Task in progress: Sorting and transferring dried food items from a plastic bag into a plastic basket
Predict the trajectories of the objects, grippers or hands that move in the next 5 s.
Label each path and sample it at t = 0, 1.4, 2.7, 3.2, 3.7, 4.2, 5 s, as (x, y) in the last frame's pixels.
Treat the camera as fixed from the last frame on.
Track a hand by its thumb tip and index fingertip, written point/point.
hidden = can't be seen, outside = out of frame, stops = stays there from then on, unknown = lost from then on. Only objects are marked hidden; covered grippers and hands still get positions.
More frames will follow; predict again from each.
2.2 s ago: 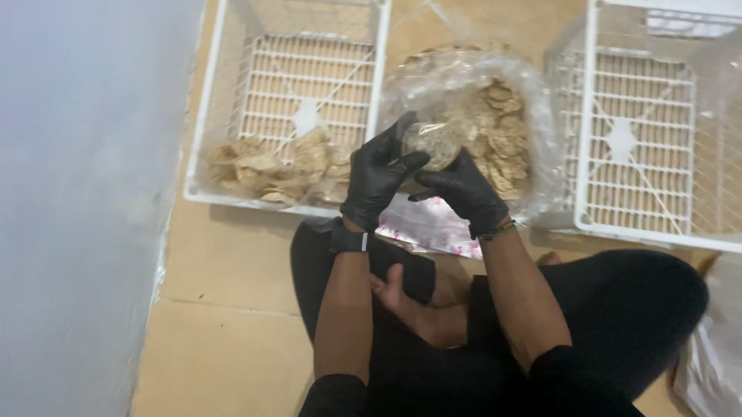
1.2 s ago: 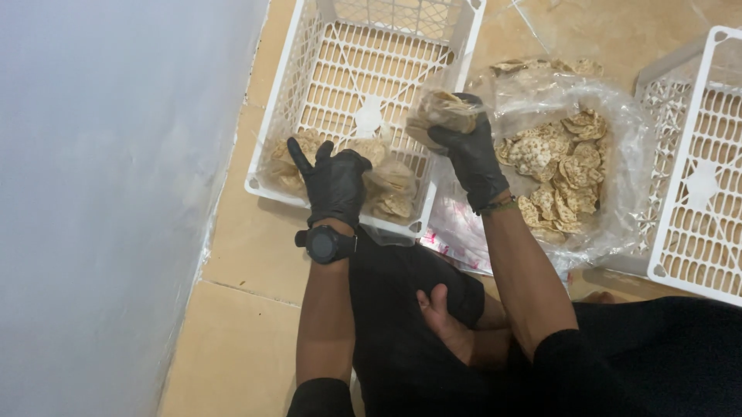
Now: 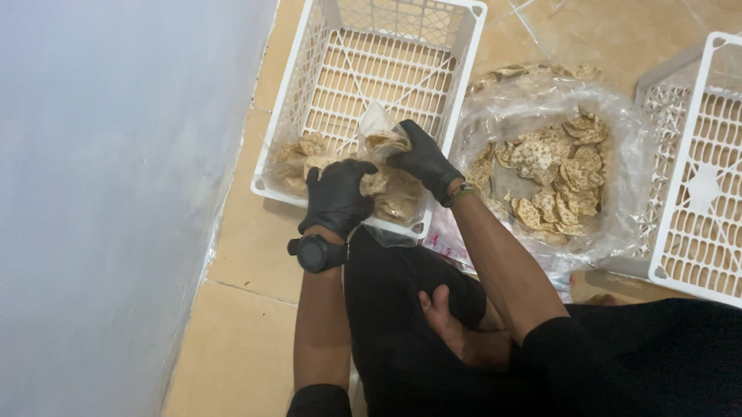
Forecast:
small clear bag filled with crackers: (383, 139) (368, 161) (361, 167) stops
left hand: (369, 200)/(375, 170) (343, 168)/(359, 165) (364, 177)/(359, 158) (441, 175)/(441, 173) (526, 264)/(534, 248) (506, 250)/(504, 246) (487, 249)/(498, 228)
right hand: (378, 160)/(388, 136) (369, 180)/(367, 137) (373, 184)/(366, 132) (453, 170)/(450, 157) (544, 245)/(532, 211) (532, 257)/(518, 241) (505, 259)/(512, 249)

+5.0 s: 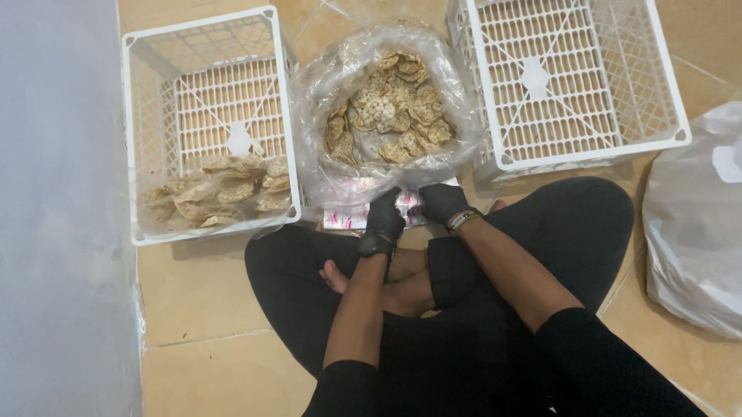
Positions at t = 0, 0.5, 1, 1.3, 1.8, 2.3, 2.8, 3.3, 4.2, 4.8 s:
small empty clear plastic bag: hidden hidden (408, 187) (414, 177) (416, 176) (410, 183) (411, 178) (429, 173) (389, 172) (389, 146)
left hand: (397, 209)/(399, 186) (399, 217)/(400, 191) (400, 218)/(399, 192) (402, 215)/(401, 193) (409, 215)/(400, 195) (416, 195)/(386, 164) (405, 185)/(385, 153) (422, 198)/(403, 156) (364, 189)/(365, 174) (364, 169)/(360, 155)
right hand: (412, 210)/(418, 198) (419, 201)/(421, 201) (422, 178)/(427, 177) (437, 153)/(435, 150) (451, 131)/(448, 143) (443, 144)/(443, 161) (447, 146)/(445, 162) (471, 153)/(469, 166) (428, 157)/(426, 175) (431, 115)/(427, 129)

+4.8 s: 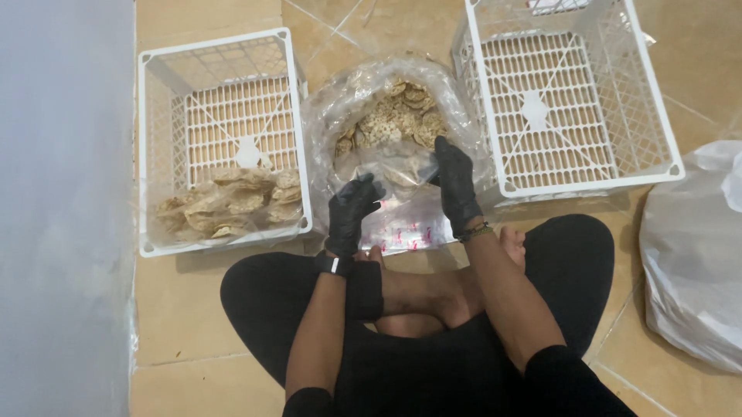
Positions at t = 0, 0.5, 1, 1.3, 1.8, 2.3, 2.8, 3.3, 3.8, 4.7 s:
small empty clear plastic bag: (398, 166) (392, 167) (386, 166) (392, 168) (400, 180) (395, 174) (398, 182) (399, 179) (396, 181) (396, 174)
left hand: (373, 187)/(369, 174) (374, 182)/(370, 169) (360, 184)/(360, 177) (359, 185)/(358, 177) (364, 184)/(358, 177) (368, 189)/(366, 184) (362, 188)/(363, 184) (359, 183)/(360, 178) (355, 189)/(357, 187) (361, 185)/(359, 179)
right hand: (439, 139)/(433, 151) (412, 177)/(421, 167) (413, 178)/(424, 164) (421, 173)/(432, 159) (437, 168)/(437, 165) (421, 179)/(429, 166) (435, 171)/(436, 171) (437, 169)/(437, 169) (440, 169)/(443, 168) (423, 174)/(429, 167)

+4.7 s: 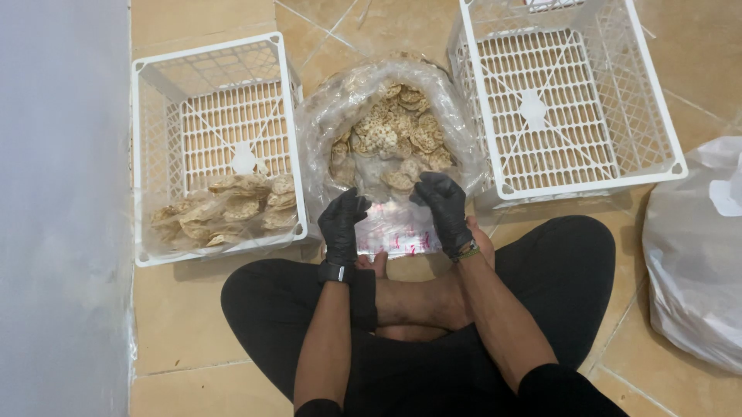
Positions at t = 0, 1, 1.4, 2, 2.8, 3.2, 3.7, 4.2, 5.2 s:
small empty clear plastic bag: (388, 183) (413, 169) (402, 168) (366, 167) (367, 178) (356, 192) (376, 190) (383, 187) (389, 196)
white plastic basket: (223, 148) (219, 148) (220, 142) (220, 143) (213, 155) (208, 150) (210, 133) (215, 127) (226, 120)
left hand: (353, 195)/(351, 188) (290, 209)/(271, 240) (300, 191)/(286, 214) (306, 222)/(301, 196) (362, 182)/(357, 181) (308, 196)/(322, 206) (301, 201)/(299, 211) (302, 205)/(306, 222) (315, 231)/(311, 226)
right hand: (415, 183)/(421, 176) (434, 166)/(443, 163) (421, 162)/(430, 159) (381, 156)/(386, 150) (373, 182)/(380, 173) (370, 188)/(376, 181) (399, 188)/(404, 184) (406, 187)/(408, 184) (403, 194)/(406, 197)

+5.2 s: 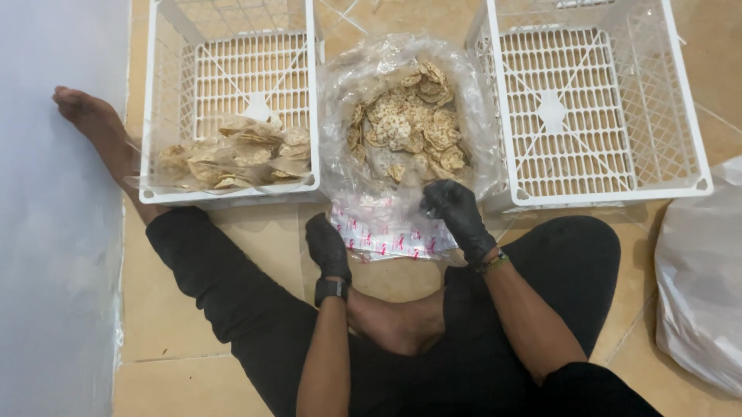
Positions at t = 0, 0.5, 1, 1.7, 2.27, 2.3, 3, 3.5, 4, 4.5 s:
small empty clear plastic bag: (408, 188) (425, 179) (407, 191) (393, 189) (403, 183) (404, 181) (405, 178) (398, 163) (388, 140) (394, 147)
pink-printed pack of plastic bags: (392, 234) (414, 236) (401, 232) stops
left hand: (324, 219)/(320, 213) (375, 221)/(367, 217) (267, 178)/(258, 190) (272, 192)/(263, 199) (273, 185)/(267, 200) (273, 185)/(267, 200) (396, 199)/(362, 183) (360, 180)/(363, 176) (380, 163)/(379, 150) (400, 171)/(398, 167)
right hand: (423, 187)/(425, 190) (441, 179)/(449, 188) (419, 199)/(424, 198) (407, 192)/(416, 194) (419, 182)/(423, 184) (419, 182)/(423, 184) (419, 183)/(424, 186) (427, 178)/(431, 177) (400, 231)/(404, 208) (398, 248)/(403, 243)

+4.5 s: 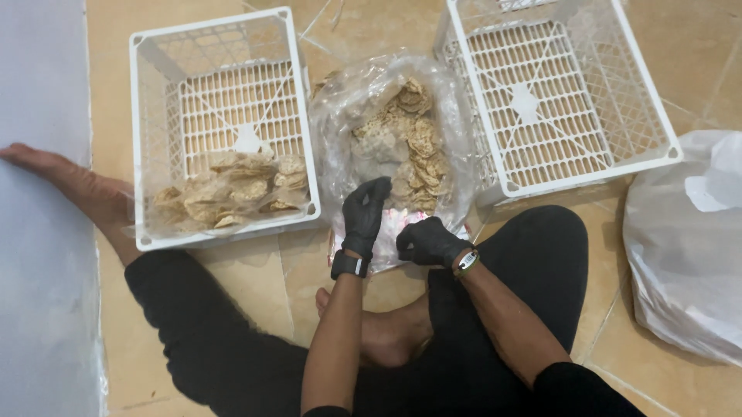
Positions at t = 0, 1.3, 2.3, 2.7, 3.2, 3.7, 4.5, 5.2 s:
small empty clear plastic bag: (378, 160) (401, 176) (405, 179) (404, 172) (406, 168) (405, 167) (411, 164) (407, 152)
left hand: (387, 182)/(384, 179) (392, 170)/(388, 164) (423, 199)/(404, 163) (409, 184)/(404, 175) (396, 181)/(394, 174) (404, 179)/(390, 169) (394, 165)/(391, 161) (402, 170)/(402, 162)
right hand: (397, 256)/(400, 251) (410, 185)/(409, 185) (414, 171)/(418, 170) (414, 175)/(415, 177) (416, 167)/(423, 161) (410, 173)/(414, 166) (428, 164)/(435, 159) (412, 186)/(404, 173)

